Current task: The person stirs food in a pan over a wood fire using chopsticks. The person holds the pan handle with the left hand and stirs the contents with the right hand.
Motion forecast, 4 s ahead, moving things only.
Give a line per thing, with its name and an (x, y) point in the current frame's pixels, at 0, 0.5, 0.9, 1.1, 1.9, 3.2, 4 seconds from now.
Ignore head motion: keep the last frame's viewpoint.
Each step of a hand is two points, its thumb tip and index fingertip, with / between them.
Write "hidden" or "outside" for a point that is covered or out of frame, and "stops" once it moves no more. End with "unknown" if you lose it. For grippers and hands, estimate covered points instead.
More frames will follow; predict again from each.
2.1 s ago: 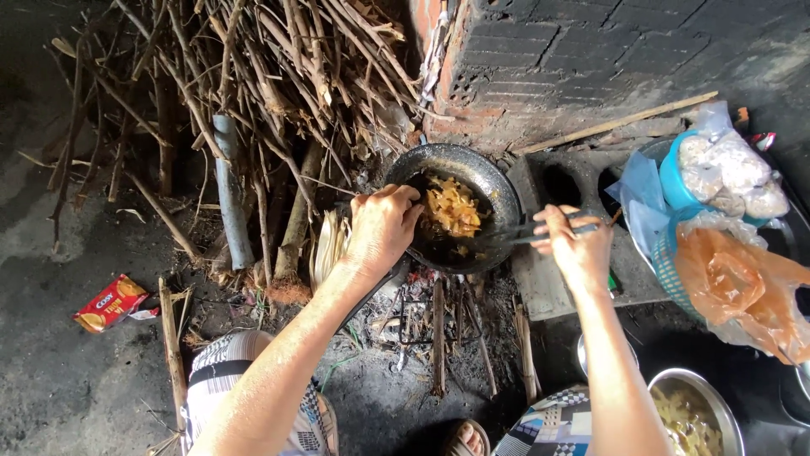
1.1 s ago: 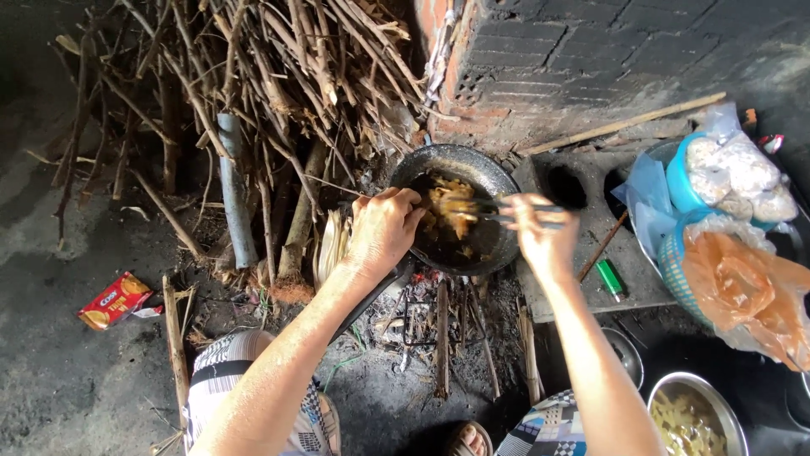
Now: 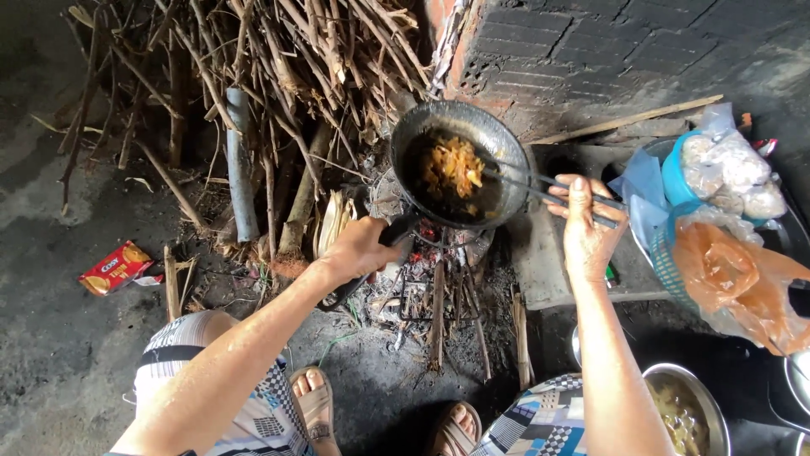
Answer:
black speckled frying pan: (459, 166) (455, 184) stops
long dark chopstick: (557, 184) (539, 186) (501, 193) (524, 187) (496, 190) (545, 184) (528, 175)
long dark chopstick: (552, 199) (538, 200) (501, 208) (524, 199) (495, 203) (544, 198) (528, 187)
golden fried food pieces: (454, 168) (448, 185) (446, 185) (449, 183) (450, 182) (458, 191) (455, 188)
left hand: (403, 250)/(396, 241) (401, 270)/(384, 263) (409, 270)/(375, 263) (420, 263)/(379, 251) (419, 217)/(396, 203) (411, 223)/(396, 207) (406, 224)/(390, 212)
right hand: (582, 176)/(560, 179) (556, 177)/(541, 182) (505, 184)/(492, 190) (543, 174)/(528, 180) (491, 183)/(481, 184) (540, 174)/(526, 183) (542, 167)/(529, 173)

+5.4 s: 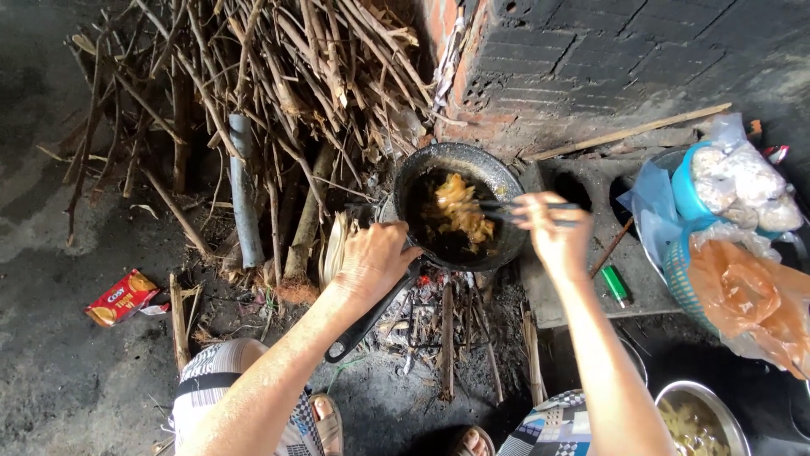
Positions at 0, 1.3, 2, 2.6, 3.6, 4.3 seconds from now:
long dark chopstick: (521, 204) (507, 217) (505, 219) (507, 215) (508, 207) (524, 193)
long dark chopstick: (521, 218) (507, 231) (506, 233) (508, 230) (508, 218) (523, 203)
left hand: (420, 250)/(404, 236) (417, 251)/(399, 239) (419, 257)/(401, 245) (421, 252)/(404, 240) (423, 254)/(406, 241) (425, 227)/(415, 216)
right hand: (530, 195)/(519, 200) (517, 209)/(505, 215) (515, 207)/(506, 213) (522, 199)/(508, 207) (513, 201)/(508, 205) (528, 186)/(519, 190)

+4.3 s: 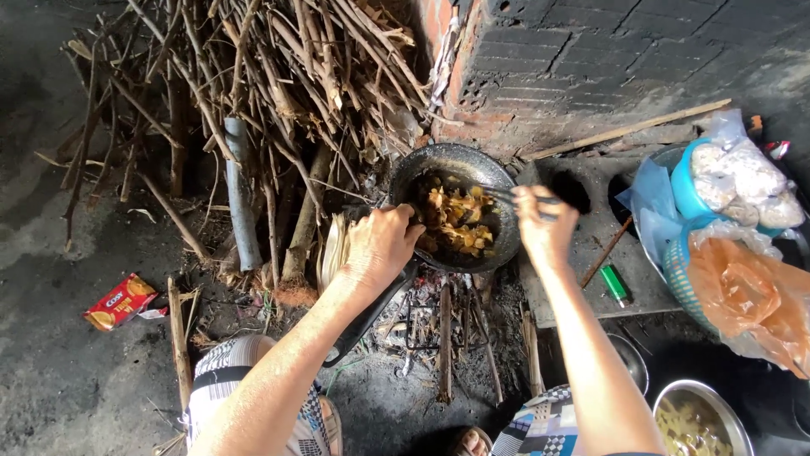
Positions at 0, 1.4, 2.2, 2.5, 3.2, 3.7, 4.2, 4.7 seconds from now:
long dark chopstick: (519, 195) (532, 206) (555, 223) (508, 217) (418, 182) stops
long dark chopstick: (518, 205) (533, 220) (554, 237) (511, 231) (516, 244) (547, 234) (540, 227) (527, 233)
left hand: (420, 230)/(410, 219) (416, 234)/(406, 224) (423, 232)/(413, 222) (429, 229)/(422, 216) (430, 192)/(435, 189) (428, 189)/(429, 189) (422, 183)/(423, 181) (419, 188)/(416, 194)
right hand: (523, 188)/(514, 192) (540, 201)/(530, 202) (555, 213)/(547, 217) (516, 211)/(507, 212) (510, 225)/(505, 234) (547, 215)/(537, 221) (571, 213)/(546, 224) (550, 209)/(528, 224)

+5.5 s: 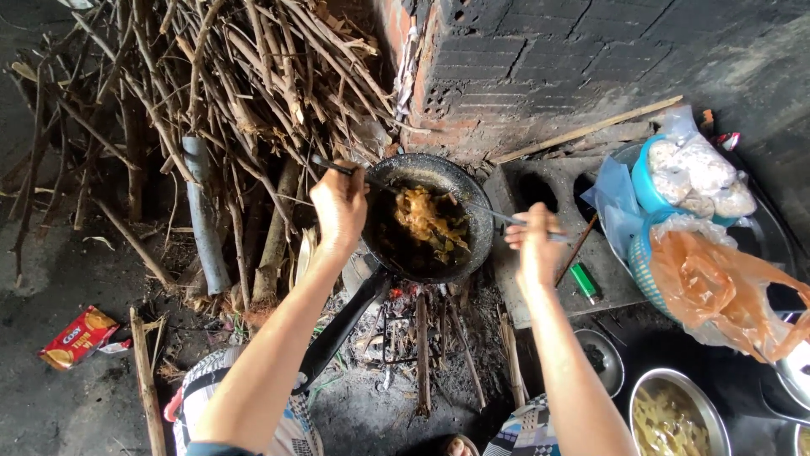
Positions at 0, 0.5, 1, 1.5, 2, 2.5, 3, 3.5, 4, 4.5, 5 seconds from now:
long dark chopstick: (356, 175) (344, 184) (355, 183) (346, 178) (353, 183) (366, 197) (367, 195) (362, 188) stops
long dark chopstick: (515, 222) (531, 238) (533, 228) (520, 235) (508, 230) (505, 243) (495, 235) (484, 231) (490, 227) (496, 227) (497, 228)
golden fried food pieces: (428, 220) (428, 225) (418, 221) stops
left hand: (361, 175)/(361, 176) (355, 188)/(354, 191) (364, 186)/(363, 189) (356, 185)/(356, 187) (361, 182)/(363, 186) (375, 198)/(370, 206) (374, 196)/(372, 201) (366, 186)/(368, 187) (369, 186)/(371, 190) (362, 183)/(365, 187) (372, 186)/(373, 187)
right hand: (539, 205)/(516, 217) (557, 218)/(535, 231) (560, 209)/(539, 223) (545, 215)/(529, 228) (541, 210)/(519, 224) (530, 214)/(516, 233) (521, 214)/(504, 230) (512, 212)/(492, 226) (514, 206)/(495, 222) (527, 212)/(507, 225) (522, 212)/(502, 226)

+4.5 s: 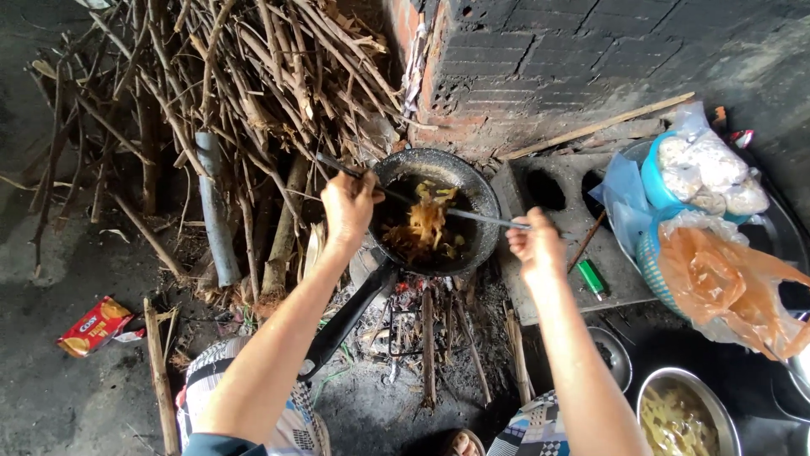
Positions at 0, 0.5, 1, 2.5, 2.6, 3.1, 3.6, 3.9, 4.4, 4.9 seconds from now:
long dark chopstick: (363, 179) (367, 179) (372, 183) (368, 169) (360, 164) (377, 182) (396, 194) (359, 179) (357, 171) (379, 184)
long dark chopstick: (502, 223) (503, 225) (504, 230) (514, 221) (541, 223) (529, 238) (505, 237) (514, 224) (517, 217) (491, 237)
left hand: (370, 178)/(373, 181) (379, 181)/(381, 182) (381, 184)/(383, 189) (377, 168)/(381, 168) (371, 171)/(369, 172) (393, 196)/(383, 206) (406, 206)/(405, 213) (367, 180)/(365, 181) (362, 173)/(364, 174) (385, 186)/(381, 193)
right hand: (533, 209)/(513, 222) (529, 209)/(508, 223) (531, 212)/(513, 227) (557, 206)/(536, 221) (569, 206)/(550, 220) (531, 214)/(524, 236) (518, 206)/(505, 230) (537, 201)/(520, 217) (555, 198)/(532, 214) (511, 209)/(497, 226)

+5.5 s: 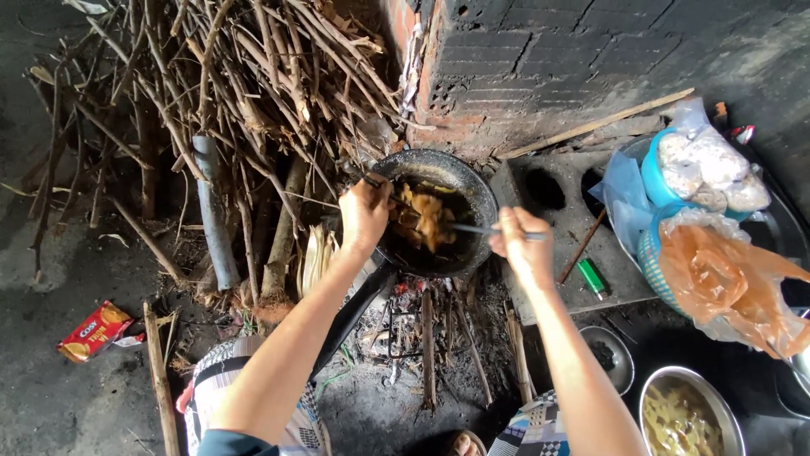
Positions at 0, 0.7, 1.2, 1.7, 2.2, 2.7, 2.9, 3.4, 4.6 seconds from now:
long dark chopstick: (494, 232) (516, 224) (512, 235) (521, 229) (513, 250) (492, 231) (490, 252) (500, 245) (486, 229)
left hand: (386, 189)/(387, 190) (387, 189)/(387, 192) (385, 192)/(386, 195) (375, 182)/(376, 185) (410, 204)/(403, 215) (382, 188)/(380, 189) (376, 184)/(375, 190) (397, 202)/(391, 208) (383, 192)/(385, 195)
right hand: (509, 205)/(499, 224) (530, 201)/(518, 220) (505, 214)/(501, 240) (529, 208)/(517, 223) (525, 215)/(517, 236) (507, 209)/(495, 227) (487, 228)/(478, 248) (517, 219)/(508, 242) (490, 210)/(489, 213)

